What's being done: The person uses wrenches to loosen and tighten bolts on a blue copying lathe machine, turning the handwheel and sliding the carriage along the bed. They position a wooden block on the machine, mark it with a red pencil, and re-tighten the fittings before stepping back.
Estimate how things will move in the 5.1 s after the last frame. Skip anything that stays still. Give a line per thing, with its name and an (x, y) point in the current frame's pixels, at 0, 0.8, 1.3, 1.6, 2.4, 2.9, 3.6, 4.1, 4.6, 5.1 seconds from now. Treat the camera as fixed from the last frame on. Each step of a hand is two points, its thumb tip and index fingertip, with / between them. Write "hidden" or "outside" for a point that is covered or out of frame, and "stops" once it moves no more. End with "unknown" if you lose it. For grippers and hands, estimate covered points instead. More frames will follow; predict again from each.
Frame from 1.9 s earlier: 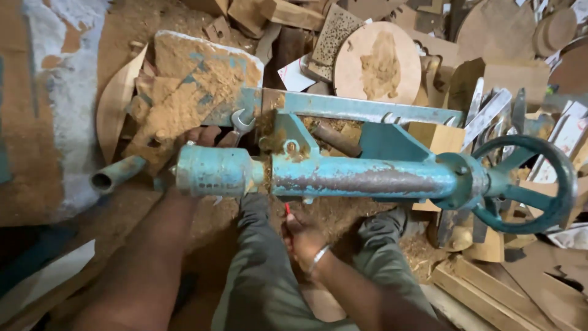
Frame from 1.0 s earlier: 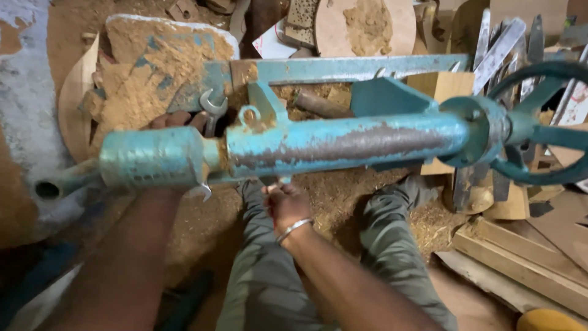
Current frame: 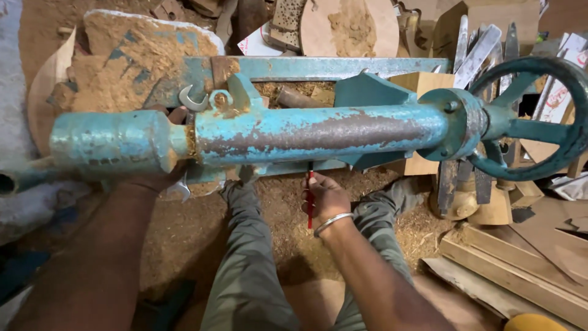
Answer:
red pencil: (311, 196) (287, 119) (268, 53) (265, 65) (311, 44) (359, 139) (406, 233) (271, 223) (252, 227) (309, 226)
left hand: (195, 143)/(183, 121) (188, 132)/(177, 109) (197, 146)/(193, 115) (201, 148)/(195, 118) (199, 151)/(190, 118) (159, 174)/(153, 160) (71, 165)/(102, 151) (176, 139)/(167, 121) (174, 123)/(164, 104) (176, 122)/(167, 102)
right hand: (313, 179)/(308, 177) (474, 189)/(454, 182) (273, 40)/(271, 47) (265, 51)/(267, 62) (328, 21)/(319, 37) (565, 173)/(553, 181) (410, 239)/(407, 226) (266, 201)/(260, 202) (253, 198)/(249, 203) (308, 198)/(306, 196)

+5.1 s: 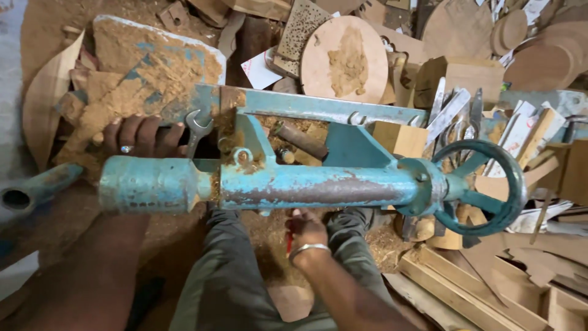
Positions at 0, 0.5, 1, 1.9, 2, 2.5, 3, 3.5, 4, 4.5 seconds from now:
red pencil: (289, 239) (294, 241) (294, 240) (295, 237) (297, 235) (269, 236) (248, 230) (245, 220) (245, 208) (245, 205)
left hand: (183, 143)/(178, 125) (181, 145)/(174, 127) (179, 145)/(172, 128) (178, 143)/(172, 125) (179, 143)/(173, 125) (181, 139)/(174, 123) (184, 141)/(175, 124) (178, 142)/(168, 124) outside (2, 42)/(103, 21)
right hand: (291, 213)/(290, 211) (301, 212)/(302, 213) (361, 183)/(356, 175) (300, 204)/(303, 204) (301, 201)/(304, 203) (273, 210)/(270, 212) (250, 209)/(253, 206) (243, 203)/(241, 204) (244, 200)/(240, 203) (244, 200)/(241, 199)

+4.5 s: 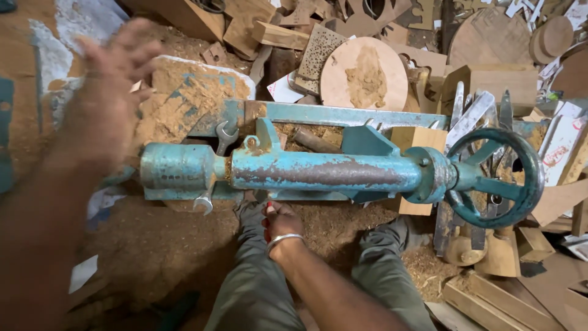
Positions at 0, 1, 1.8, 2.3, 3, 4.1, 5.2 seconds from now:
red pencil: (269, 211) (313, 243) (299, 161) (287, 92) (290, 108) (400, 270) (414, 229)
left hand: (99, 48)/(161, 43) (217, 142)/(211, 126) (214, 150)/(212, 128) (219, 150)/(213, 130) (222, 150)/(215, 130) (223, 153)/(217, 131) (229, 150)/(221, 126)
right hand: (269, 206)/(265, 206) (319, 212)/(316, 217) (426, 248)/(417, 241) (298, 66)/(290, 84) (289, 99)/(297, 96) (424, 270)/(389, 245) (426, 196)/(413, 168)

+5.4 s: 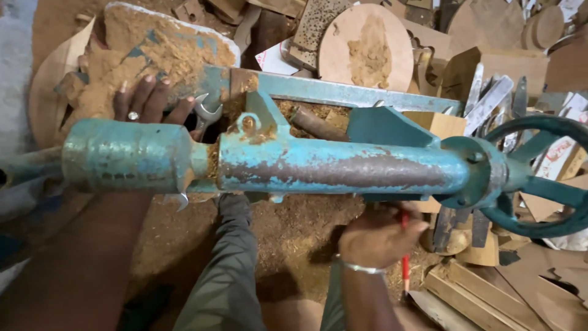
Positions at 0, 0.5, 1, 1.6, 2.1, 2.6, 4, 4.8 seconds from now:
red pencil: (405, 250) (346, 274) (287, 235) (272, 240) (259, 233) (261, 229) hidden (283, 87)
left hand: (196, 128)/(188, 101) (195, 135)/(187, 104) (195, 126)/(187, 101) (192, 127)/(188, 99) (190, 125)/(188, 100) (188, 129)/(186, 99) (195, 129)/(184, 103) (202, 142)/(191, 110)
right hand: (417, 229)/(403, 202) (353, 244)/(344, 235) (307, 199)/(311, 174) (270, 229)/(276, 205) (264, 203)/(261, 203) (265, 202)/(262, 202) (410, 280)/(400, 277) (289, 75)/(288, 79)

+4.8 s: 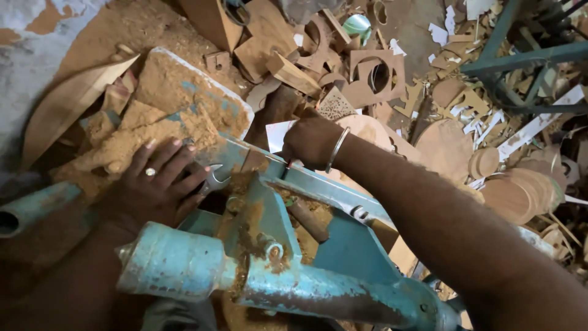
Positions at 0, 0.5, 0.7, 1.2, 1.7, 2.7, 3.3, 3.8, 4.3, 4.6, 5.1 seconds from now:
red pencil: (288, 165) (287, 164) (320, 161) (337, 173) (336, 172) hidden (275, 294) (272, 287) (256, 292) (229, 284) (228, 281)
left hand: (203, 196)/(205, 167) (203, 195)/(205, 167) (204, 195)/(206, 166) (206, 197)/(208, 167) (206, 196)/(211, 164) (199, 196)/(204, 165) (190, 205)/(199, 166) (194, 185)/(200, 163) (196, 179)/(201, 159) (195, 182)/(201, 160) (200, 188)/(208, 154)
right hand: (296, 158)/(293, 159) (297, 158)/(293, 159) (331, 168)/(326, 174) (338, 177)/(337, 181) (340, 174)/(340, 179) outside (281, 281)/(277, 275) (281, 269)/(277, 266) (263, 276)/(262, 271) (236, 265)/(236, 256) (238, 259)/(238, 252)

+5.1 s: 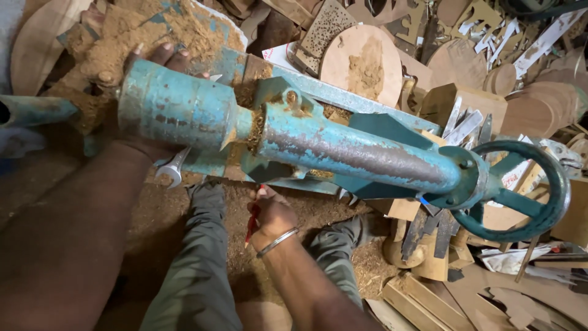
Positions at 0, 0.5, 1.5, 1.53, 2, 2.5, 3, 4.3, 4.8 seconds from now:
red pencil: (254, 214) (251, 214) (295, 213) (295, 214) (293, 218) (314, 160) (341, 85) (295, 80) outside
left hand: (205, 113)/(205, 74) (204, 104)/(203, 77) (199, 106)/(201, 74) (198, 106)/(201, 73) (197, 115)/(198, 80) (205, 114)/(201, 82) (211, 122)/(203, 86) (210, 119)/(205, 82) (206, 119)/(204, 88)
right hand: (259, 192)/(259, 186) (256, 192)/(255, 184) (298, 197)/(292, 196) (301, 196)/(294, 197) (300, 199)/(295, 198) (440, 244)/(443, 254) (348, 79)/(345, 85) (300, 71)/(300, 75) (576, 144)/(569, 149)

